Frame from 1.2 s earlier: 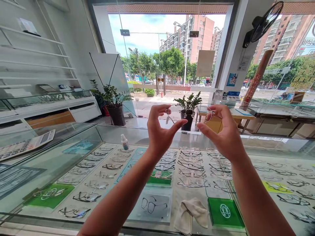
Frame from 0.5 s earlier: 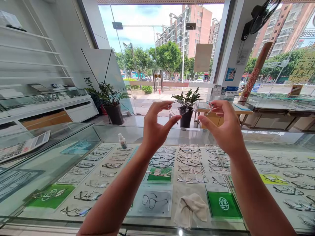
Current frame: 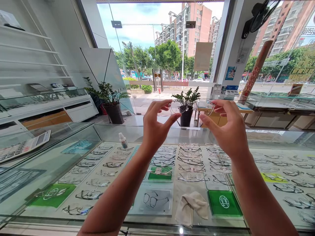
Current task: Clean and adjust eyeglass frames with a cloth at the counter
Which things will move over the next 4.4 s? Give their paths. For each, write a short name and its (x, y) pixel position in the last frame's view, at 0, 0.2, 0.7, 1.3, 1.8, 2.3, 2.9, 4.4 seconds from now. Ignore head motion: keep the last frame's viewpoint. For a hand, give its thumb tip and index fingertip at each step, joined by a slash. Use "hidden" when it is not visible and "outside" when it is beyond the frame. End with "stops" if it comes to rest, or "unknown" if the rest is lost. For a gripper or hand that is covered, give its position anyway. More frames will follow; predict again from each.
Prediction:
left hand: (182, 114)/(173, 102) (181, 114)/(170, 102) (181, 113)/(171, 104) (182, 113)/(170, 105) (182, 114)/(171, 105) (181, 114)/(170, 105) (180, 115)/(172, 106) (185, 119)/(172, 112)

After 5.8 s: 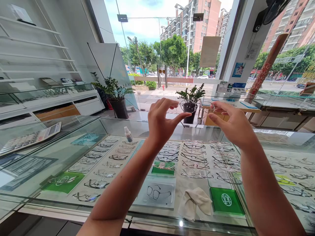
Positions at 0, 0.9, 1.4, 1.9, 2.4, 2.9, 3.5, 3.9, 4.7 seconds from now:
thin round metal eyeglasses: (197, 108) (197, 106) (197, 106) (198, 105) (198, 108) (197, 108) (198, 107) (197, 101) (192, 104)
left hand: (192, 113)/(179, 108) (187, 111)/(178, 104) (186, 111)/(179, 105) (188, 113)/(179, 106) (192, 114)/(180, 108) (191, 115)/(180, 107) (190, 113)/(179, 104) (186, 109)/(178, 98) (187, 110)/(175, 100)

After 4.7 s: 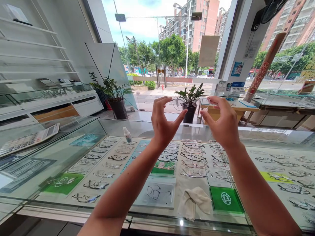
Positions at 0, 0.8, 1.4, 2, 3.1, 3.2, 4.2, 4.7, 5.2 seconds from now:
thin round metal eyeglasses: (190, 104) (191, 103) (192, 102) (192, 103) (200, 123) (199, 122) (188, 118) (171, 154) (168, 168)
left hand: (186, 111)/(173, 100) (185, 109)/(171, 98) (186, 109)/(170, 97) (187, 110)/(171, 97) (194, 125)/(188, 105) (195, 124)/(189, 104) (188, 113)/(188, 116) (170, 155)/(170, 157) (162, 171)/(163, 173)
right hand: (202, 111)/(206, 99) (216, 102)/(211, 98) (215, 102)/(210, 101) (215, 102)/(207, 102) (200, 122)/(199, 123) (199, 121)/(198, 123) (191, 120)/(189, 117) (217, 134)/(215, 126) (232, 190)/(230, 182)

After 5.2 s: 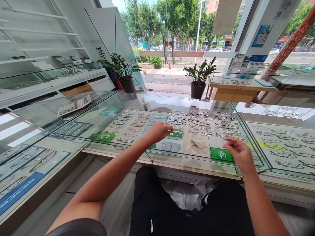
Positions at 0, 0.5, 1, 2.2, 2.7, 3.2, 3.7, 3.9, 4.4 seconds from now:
thin metal eyeglasses with tag: (173, 130) (173, 130) (173, 130) (173, 130) (174, 130) (180, 123) (198, 109) (198, 110) (194, 109)
left hand: (172, 131)/(172, 133) (171, 131)/(171, 132) (161, 120)/(159, 124) (172, 124)/(173, 122) (173, 128)/(171, 128) (185, 120)/(183, 121) (198, 104)/(198, 106) (196, 107)/(197, 108) (196, 100)/(190, 107)
right hand: (225, 144)/(224, 140) (227, 145)/(226, 142) (230, 146)/(228, 146) (229, 146)/(228, 147) (229, 146)/(227, 146) stops

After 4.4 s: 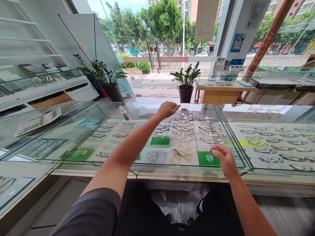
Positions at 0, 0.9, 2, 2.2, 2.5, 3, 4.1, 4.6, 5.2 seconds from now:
thin metal eyeglasses with tag: (179, 115) (160, 132) (177, 110) (179, 113) (181, 115) (179, 116) (183, 117) stops
left hand: (179, 106)/(175, 113) (157, 134)/(159, 133) (177, 110)/(175, 112) (178, 116)/(177, 117) (178, 117)/(177, 120) (179, 117)/(178, 119) (181, 120)/(180, 122) (179, 119)/(179, 121) (176, 118)/(176, 120)
right hand: (212, 150)/(210, 152) (215, 143)/(217, 151) (188, 115)/(191, 111) (185, 122)/(188, 114) (184, 122)/(189, 117) (179, 121)/(186, 121) (181, 121)/(189, 120) (186, 123)/(192, 120) (187, 125)/(192, 120)

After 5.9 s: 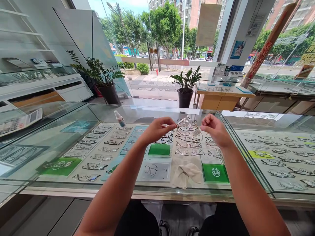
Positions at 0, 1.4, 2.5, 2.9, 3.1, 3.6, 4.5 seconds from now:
thin metal eyeglasses with tag: (188, 123) (190, 126) (188, 126) (185, 125) (189, 127) (191, 127) (191, 132)
left hand: (178, 126)/(176, 128) (187, 130)/(186, 130) (181, 122)/(179, 124) (179, 121)/(176, 122) (184, 125)/(181, 126) (187, 129)/(185, 129) (191, 134)/(189, 135)
right hand: (199, 128)/(209, 125) (187, 133)/(196, 135) (193, 130)/(202, 130) (195, 130)/(202, 130) (197, 132)/(200, 133) (192, 133)/(197, 134) (189, 135)/(197, 132)

